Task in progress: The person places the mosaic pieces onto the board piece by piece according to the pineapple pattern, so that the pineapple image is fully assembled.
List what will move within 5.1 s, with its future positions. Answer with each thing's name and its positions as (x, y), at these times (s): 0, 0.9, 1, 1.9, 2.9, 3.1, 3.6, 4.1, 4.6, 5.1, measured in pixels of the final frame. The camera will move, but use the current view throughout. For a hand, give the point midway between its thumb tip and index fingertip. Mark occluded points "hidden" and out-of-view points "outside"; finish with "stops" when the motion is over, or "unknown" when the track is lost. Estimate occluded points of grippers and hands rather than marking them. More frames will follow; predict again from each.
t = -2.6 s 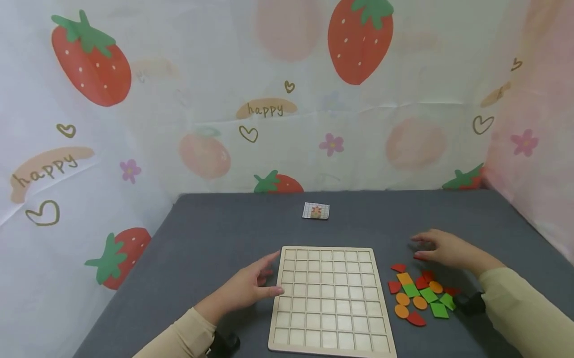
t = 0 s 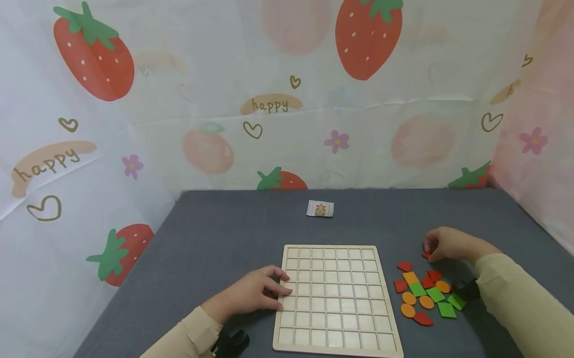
red triangle tile: (427, 256) (393, 250) (385, 251) (332, 254) stops
right hand: (414, 253) (383, 245) (375, 246) (326, 245) (332, 240) (347, 237) (386, 242) (394, 259) (395, 261) (393, 251)

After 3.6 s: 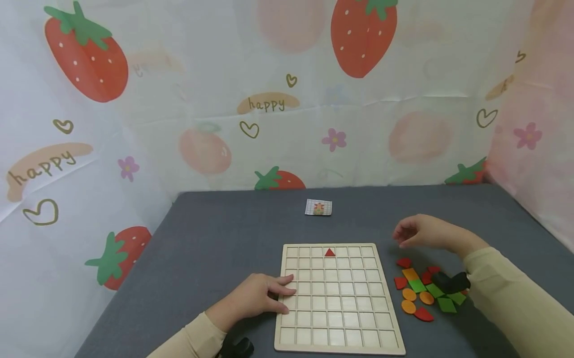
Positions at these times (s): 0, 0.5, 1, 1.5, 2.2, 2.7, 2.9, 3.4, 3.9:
red quarter-circle tile: (404, 264) (403, 263) (404, 265) (401, 255) (380, 245) (356, 245) (347, 248) (328, 253) (320, 259)
right hand: (384, 240) (393, 256) (393, 258) (391, 248) (372, 240) (347, 240) (338, 244) (319, 248) (315, 252)

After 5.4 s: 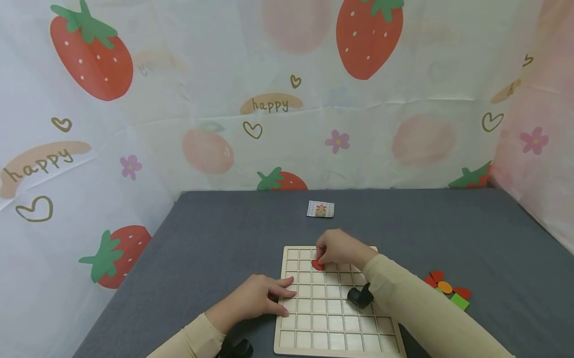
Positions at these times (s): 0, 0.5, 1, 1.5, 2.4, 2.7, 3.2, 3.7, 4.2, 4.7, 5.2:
orange square tile: (415, 281) (415, 281) (415, 281) (415, 281) (415, 281) (415, 281) (416, 282) (418, 283) (381, 261) (346, 258) (332, 264)
right hand: (314, 256) (313, 255) (310, 259) (312, 258) (362, 238) (384, 248) (403, 275) (405, 274) (372, 254) (340, 251) (328, 255)

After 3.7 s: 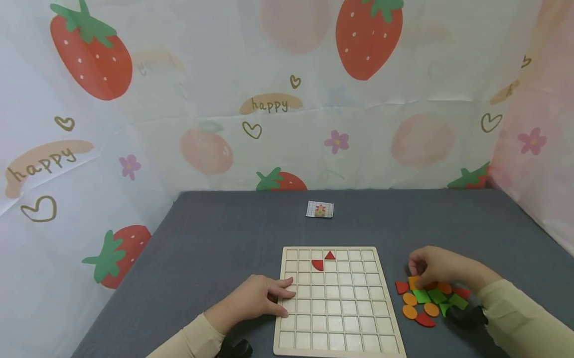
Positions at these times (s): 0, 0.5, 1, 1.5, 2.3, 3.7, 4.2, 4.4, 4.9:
orange square tile: (414, 282) (378, 261) (344, 257) (330, 263) stops
right hand: (402, 273) (370, 253) (338, 250) (326, 254) (327, 257) (389, 261) (387, 278) (387, 279) (391, 275)

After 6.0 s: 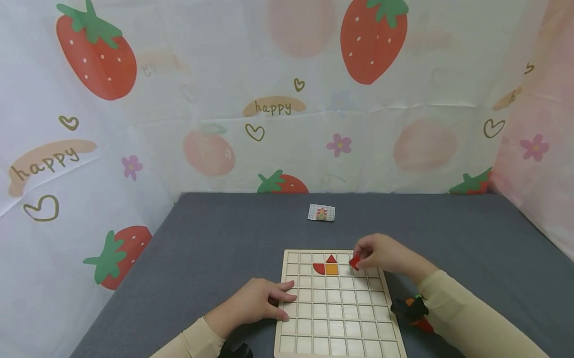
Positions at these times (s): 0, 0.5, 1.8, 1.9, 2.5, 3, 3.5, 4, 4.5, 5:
red quarter-circle tile: (355, 262) (347, 261) (346, 263) (346, 263) (346, 268) stops

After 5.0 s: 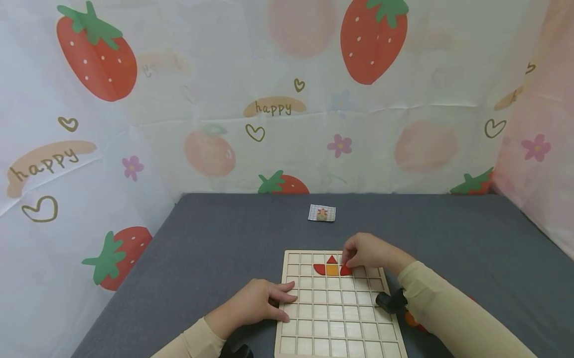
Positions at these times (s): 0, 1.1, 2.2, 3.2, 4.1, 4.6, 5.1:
right hand: (338, 259) (339, 257) (340, 258) (340, 258) (341, 261) (370, 255) (402, 279)

